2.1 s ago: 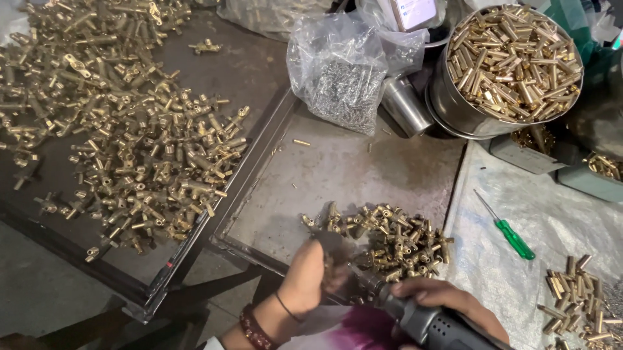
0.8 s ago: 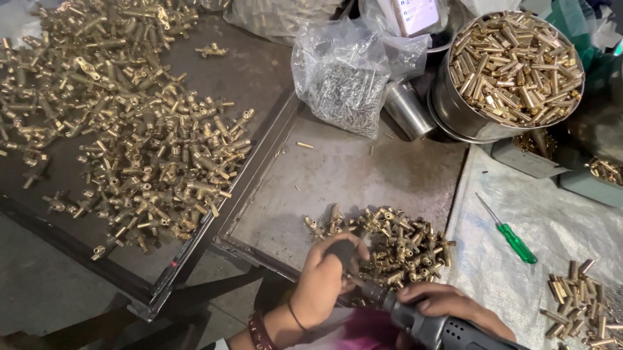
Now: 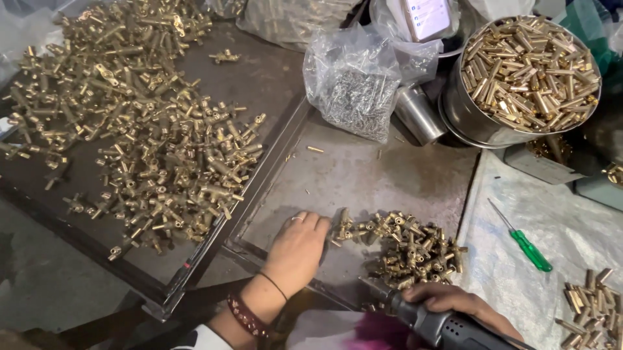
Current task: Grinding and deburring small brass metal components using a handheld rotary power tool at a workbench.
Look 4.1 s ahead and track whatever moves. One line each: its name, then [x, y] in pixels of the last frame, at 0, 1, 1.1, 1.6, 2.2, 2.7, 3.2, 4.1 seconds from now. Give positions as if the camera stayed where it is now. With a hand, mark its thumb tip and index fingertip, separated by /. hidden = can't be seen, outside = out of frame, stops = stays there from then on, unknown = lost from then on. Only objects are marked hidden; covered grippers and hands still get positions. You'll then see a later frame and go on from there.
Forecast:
black handheld rotary tool: [448, 331] [454, 325] [453, 325] [474, 296] [475, 295] [447, 315] [468, 310] [456, 332]
small brass fitting: [344, 225] [344, 225] [344, 225] [344, 225] [344, 225] [343, 230] [343, 253] [360, 269]
left hand: [317, 241]/[325, 223] [362, 241]/[372, 250] [356, 238]/[369, 246] [347, 232]/[365, 236] [359, 238]/[373, 240] [333, 228]/[350, 219] [346, 228]/[353, 246] [352, 248]/[372, 245]
right hand: [446, 337]/[432, 307] [423, 342]/[435, 298] [419, 342]/[432, 299] [449, 312]/[450, 271] [458, 314]/[452, 270] [420, 333]/[429, 290] [435, 326]/[449, 284] [419, 340]/[430, 300]

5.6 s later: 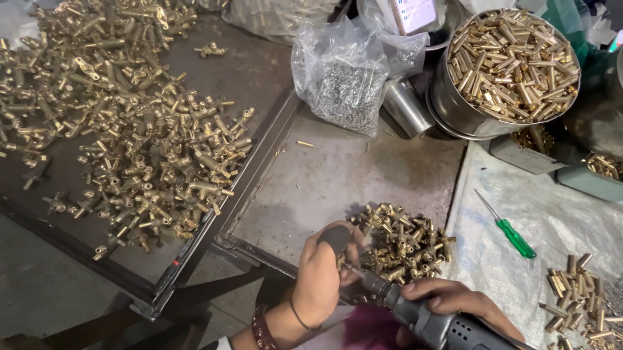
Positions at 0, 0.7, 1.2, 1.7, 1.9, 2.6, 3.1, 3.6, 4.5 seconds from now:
black handheld rotary tool: [453, 332] [442, 324] [421, 338] [448, 317] [448, 315] [458, 302] [458, 309] [424, 345] outside
small brass fitting: hidden [345, 234] [352, 227] [346, 261] [348, 260] [351, 258] [348, 259] [352, 260] hidden
left hand: [339, 235]/[358, 241] [267, 208]/[267, 184] [344, 252]/[344, 213] [350, 236]/[358, 245] [347, 234]/[361, 252] [345, 234]/[358, 245] [341, 236]/[358, 243] [347, 238]/[362, 249] [214, 178]/[216, 148]
right hand: [466, 333]/[435, 306] [408, 338]/[420, 294] [421, 340]/[403, 318] [413, 332]/[426, 289] [411, 328]/[425, 289] [426, 325]/[440, 278] [429, 328]/[441, 280] [439, 326]/[412, 326] outside/[405, 331]

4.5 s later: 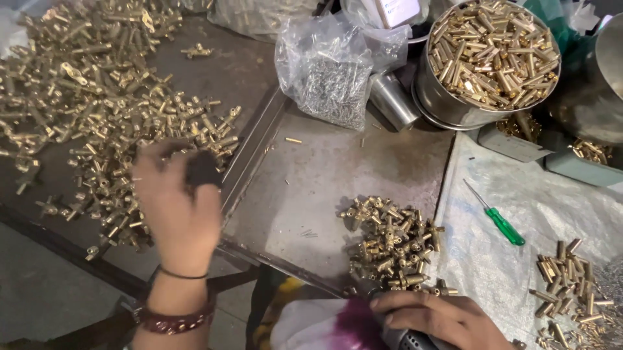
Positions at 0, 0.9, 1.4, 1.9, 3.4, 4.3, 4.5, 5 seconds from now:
black handheld rotary tool: [409, 340] [411, 338] [411, 346] outside [461, 322] [449, 306] stops
small brass fitting: hidden [317, 238] [317, 238] [311, 237] hidden [344, 253] [345, 253] [348, 263]
left hand: [200, 180]/[200, 151] [304, 222]/[300, 201] [300, 240]/[298, 206] [288, 247]/[313, 214] [297, 236]/[306, 225] [341, 240]/[350, 229] [341, 233]/[352, 223] [346, 218]/[359, 247]
right hand: [407, 343]/[394, 322] [407, 344]/[395, 322] outside/[394, 326] outside/[423, 327] [423, 337]/[438, 295] [414, 321]/[429, 279] [418, 319]/[436, 279] [420, 327]/[435, 284]

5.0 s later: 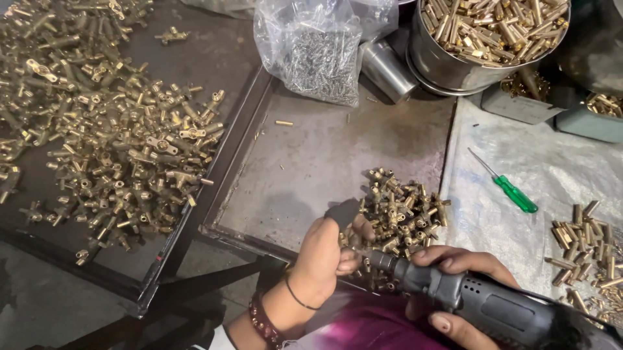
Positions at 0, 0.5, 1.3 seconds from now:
black handheld rotary tool: [465, 294] [445, 325] [455, 340]
left hand: [348, 205]/[363, 234] [345, 214]/[365, 233] [279, 193]/[278, 183]
right hand: [433, 315]/[446, 268] [417, 331]/[427, 300] [418, 347]/[428, 316]

